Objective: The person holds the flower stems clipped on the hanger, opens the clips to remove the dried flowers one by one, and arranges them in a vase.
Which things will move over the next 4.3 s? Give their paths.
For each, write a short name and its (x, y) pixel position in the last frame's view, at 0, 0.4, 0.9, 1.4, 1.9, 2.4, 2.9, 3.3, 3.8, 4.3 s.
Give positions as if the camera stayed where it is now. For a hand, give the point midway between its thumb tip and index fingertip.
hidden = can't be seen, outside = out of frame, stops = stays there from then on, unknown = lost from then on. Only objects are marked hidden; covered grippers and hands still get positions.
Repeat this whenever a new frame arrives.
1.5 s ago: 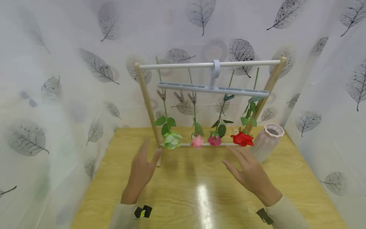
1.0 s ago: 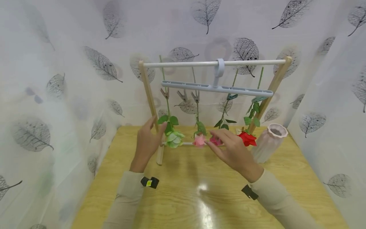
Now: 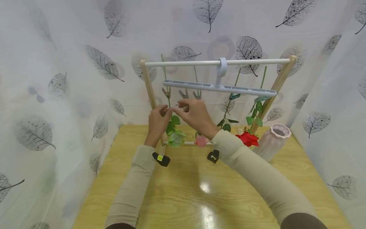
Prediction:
pale green rose: (172, 122) (172, 122) (173, 124) (172, 124) (172, 125) (174, 125) (173, 129) (173, 134) (173, 142) (169, 152)
left hand: (170, 107) (172, 109) (172, 109) (172, 109) (172, 110) (173, 111) (173, 115) (174, 120) (174, 128) (171, 140)
right hand: (174, 106) (170, 100) (166, 96) (164, 94) (165, 94) (168, 94) (168, 94) (166, 94) (166, 92) (172, 93)

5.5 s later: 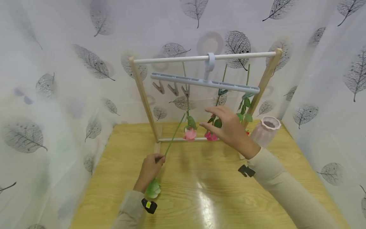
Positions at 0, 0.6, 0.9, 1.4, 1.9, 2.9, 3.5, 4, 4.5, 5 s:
pale green rose: (161, 165) (161, 170) (162, 174) (167, 175) (177, 172) (185, 167) (186, 169) (188, 169) (189, 170) (197, 171)
left hand: (165, 158) (167, 166) (168, 170) (174, 173) (185, 171) (194, 166) (197, 168) (198, 170) (198, 170) (189, 161)
right hand: (202, 118) (210, 142) (208, 151) (202, 161) (199, 166) (202, 167) (201, 167) (203, 169) (205, 169) (215, 171)

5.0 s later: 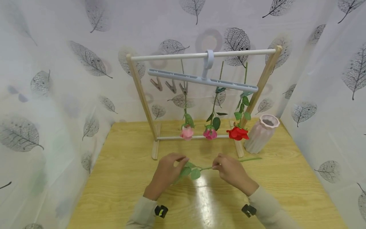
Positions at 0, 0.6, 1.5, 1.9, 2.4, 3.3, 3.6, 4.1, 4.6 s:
pale green rose: (196, 170) (204, 164) (236, 125) (271, 95) (290, 70) (292, 68) (288, 76) (271, 101) (273, 103)
left hand: (188, 160) (170, 126) (186, 106) (187, 105) stops
right hand: (214, 169) (224, 166) (255, 141) (276, 117) (284, 94) (283, 91) (276, 98) (272, 111) (261, 119)

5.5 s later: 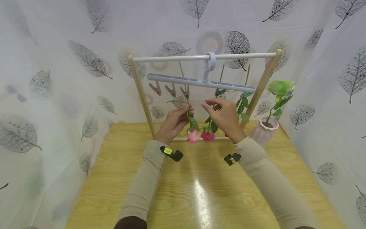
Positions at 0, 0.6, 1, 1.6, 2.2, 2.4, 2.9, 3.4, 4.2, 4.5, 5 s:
light pink rose: (190, 116) (190, 117) (189, 117) (190, 117) (190, 118) (189, 120) (187, 125) (184, 135) (178, 148) (177, 157) (173, 161)
left hand: (190, 106) (189, 107) (188, 107) (188, 106) (189, 109) (189, 110) (186, 116) (184, 127) (179, 142) (179, 150) (175, 155)
right hand: (203, 103) (184, 90) (182, 91) (184, 92) (185, 93) (185, 92) (183, 92) (185, 92) (194, 103) (198, 115) (198, 129)

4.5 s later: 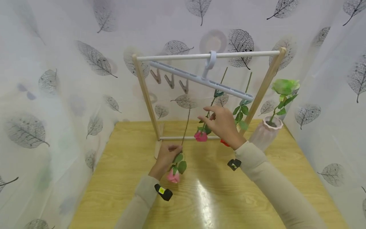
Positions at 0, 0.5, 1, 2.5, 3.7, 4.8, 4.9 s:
light pink rose: (180, 155) (176, 159) (179, 158) (192, 157) (202, 163) (236, 137) (240, 134)
left hand: (182, 148) (178, 153) (183, 156) (198, 157) (200, 156) (204, 119) (207, 115)
right hand: (200, 113) (200, 128) (203, 139) (203, 156) (214, 161) (248, 146) (252, 143)

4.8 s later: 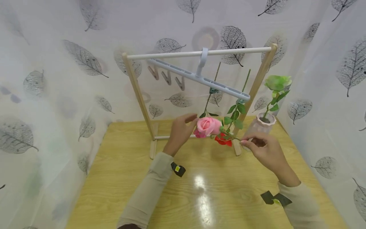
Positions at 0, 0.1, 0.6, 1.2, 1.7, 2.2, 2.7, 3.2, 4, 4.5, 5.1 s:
light pink rose: (230, 135) (234, 131) (256, 103) (275, 76) (279, 76) (282, 76) (277, 88) (263, 109) stops
left hand: (198, 117) (201, 114) (211, 104) (212, 102) (212, 103) (212, 105) (211, 106) (211, 106) (210, 108) stops
right hand: (242, 144) (246, 140) (263, 117) (275, 90) (277, 87) (278, 88) (272, 101) (261, 124) (214, 110) (213, 96) (211, 92)

